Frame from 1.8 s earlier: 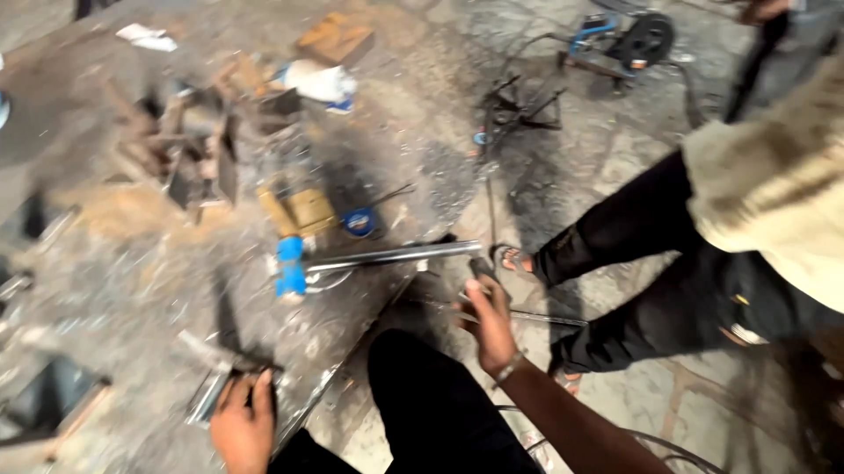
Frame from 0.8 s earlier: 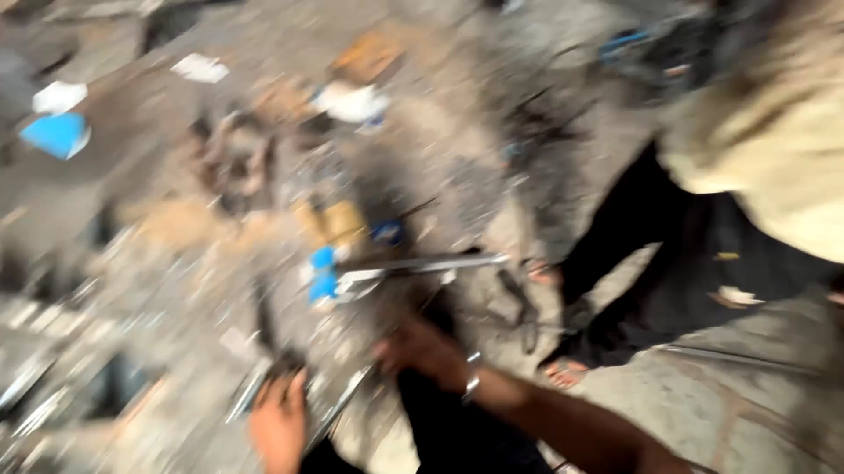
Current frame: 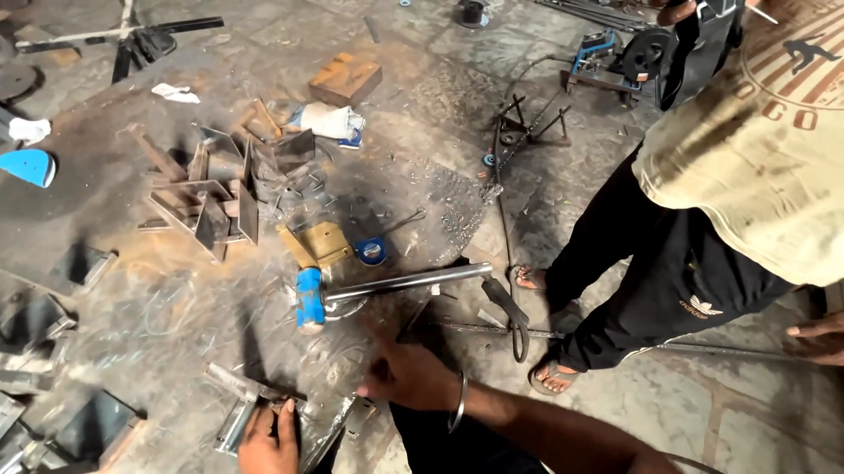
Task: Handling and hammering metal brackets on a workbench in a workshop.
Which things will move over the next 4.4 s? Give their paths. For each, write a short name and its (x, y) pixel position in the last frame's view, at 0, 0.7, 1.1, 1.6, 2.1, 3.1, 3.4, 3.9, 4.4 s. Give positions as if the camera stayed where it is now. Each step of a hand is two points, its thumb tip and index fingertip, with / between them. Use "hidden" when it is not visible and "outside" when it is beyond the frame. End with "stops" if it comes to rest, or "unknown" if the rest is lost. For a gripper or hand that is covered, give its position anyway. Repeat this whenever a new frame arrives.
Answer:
blue-headed hammer with steel handle: (367, 288) (367, 288) (367, 288) (367, 288) (367, 288) (349, 298) (363, 297) (362, 295) (360, 302)
welded steel bracket with square bar: (248, 402) (249, 391) (248, 388) (255, 388) (256, 383) (263, 385) (264, 391) stops
left hand: (290, 402)/(284, 400) (289, 392)/(283, 388) (288, 388)/(282, 391) (296, 390)/(290, 384) (295, 384)/(288, 383) (304, 390)/(299, 389) (305, 394)/(299, 392) (306, 400)/(301, 395) (307, 401)/(301, 401)
right hand: (364, 390)/(371, 312) (392, 336)/(382, 320) (389, 377)/(380, 373) (373, 393)/(365, 396) (373, 392)/(369, 398) (374, 300)/(373, 276) (372, 301)/(371, 279) (371, 304)/(374, 283) (377, 305)/(376, 285)

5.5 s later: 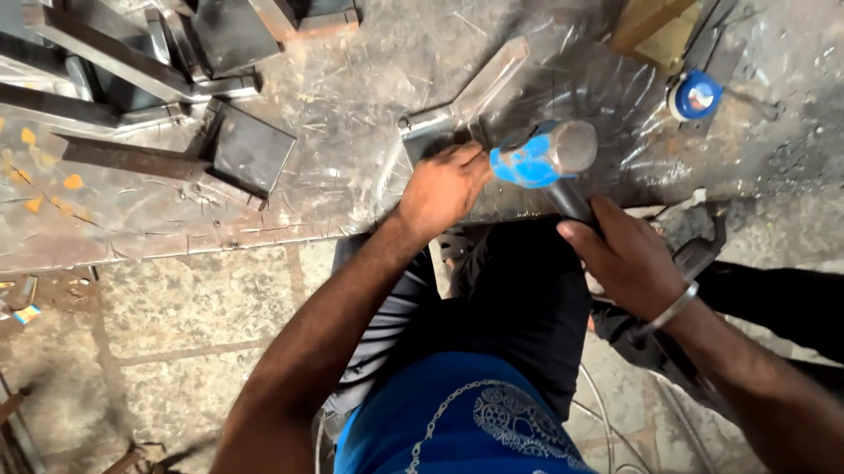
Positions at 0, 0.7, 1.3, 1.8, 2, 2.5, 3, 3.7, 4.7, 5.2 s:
blue-headed hammer with steel handle: (564, 191) (573, 198) (626, 186) (621, 130) (624, 130) (624, 128) (604, 124) (604, 129) (616, 94) (616, 94)
welded steel bracket with square bar: (459, 116) (454, 113) (456, 117) (466, 104) (462, 101) (461, 105) (462, 107) (459, 101) outside outside
left hand: (492, 177)/(489, 161) (492, 177)/(487, 163) (492, 175)/(488, 157) (484, 146)/(477, 142) (491, 154)/(482, 149) (493, 156)/(484, 147) (494, 165)/(487, 152) (481, 148)/(477, 139) (392, 132)/(384, 138) (397, 129)/(389, 135)
right hand: (571, 230)/(588, 220) (577, 228)/(593, 220) (612, 214)/(626, 213) (596, 137)/(630, 123) (600, 135)/(630, 126) (602, 135)/(631, 125) (599, 147)/(619, 153) (594, 157)/(621, 140) outside outside

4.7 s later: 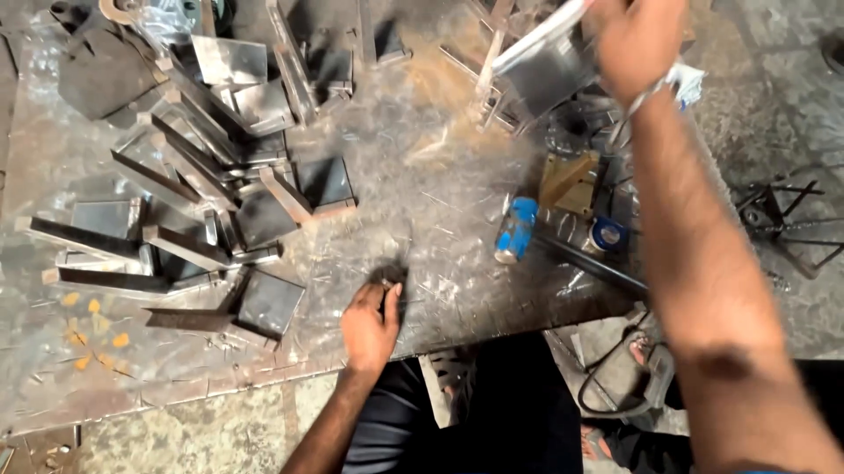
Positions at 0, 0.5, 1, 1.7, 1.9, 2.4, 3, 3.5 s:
blue-headed hammer with steel handle: (567, 253) (567, 253) (567, 253) (567, 253) (567, 253) (567, 253) (583, 260) (578, 259)
welded steel bracket with square bar: (541, 66) (509, 21) (509, 21) hidden hidden hidden hidden hidden
welded steel bracket with square bar: (377, 42) (377, 42) (358, 37) (448, 249) (446, 290) (468, 266) stops
left hand: (396, 286)/(389, 289) (400, 283)/(393, 288) (396, 282)/(389, 287) (375, 281)/(372, 287) (389, 285)/(387, 288) (462, 291)/(451, 292) (470, 295)/(461, 295) (471, 297)/(462, 297)
right hand: (604, 7)/(612, 14) (454, 9)/outside (373, 34)/(360, 11) (440, 198)/(465, 187) (426, 250)/(448, 238) (500, 264)/(522, 236) (565, 270)/(588, 254) (558, 271)/(585, 250)

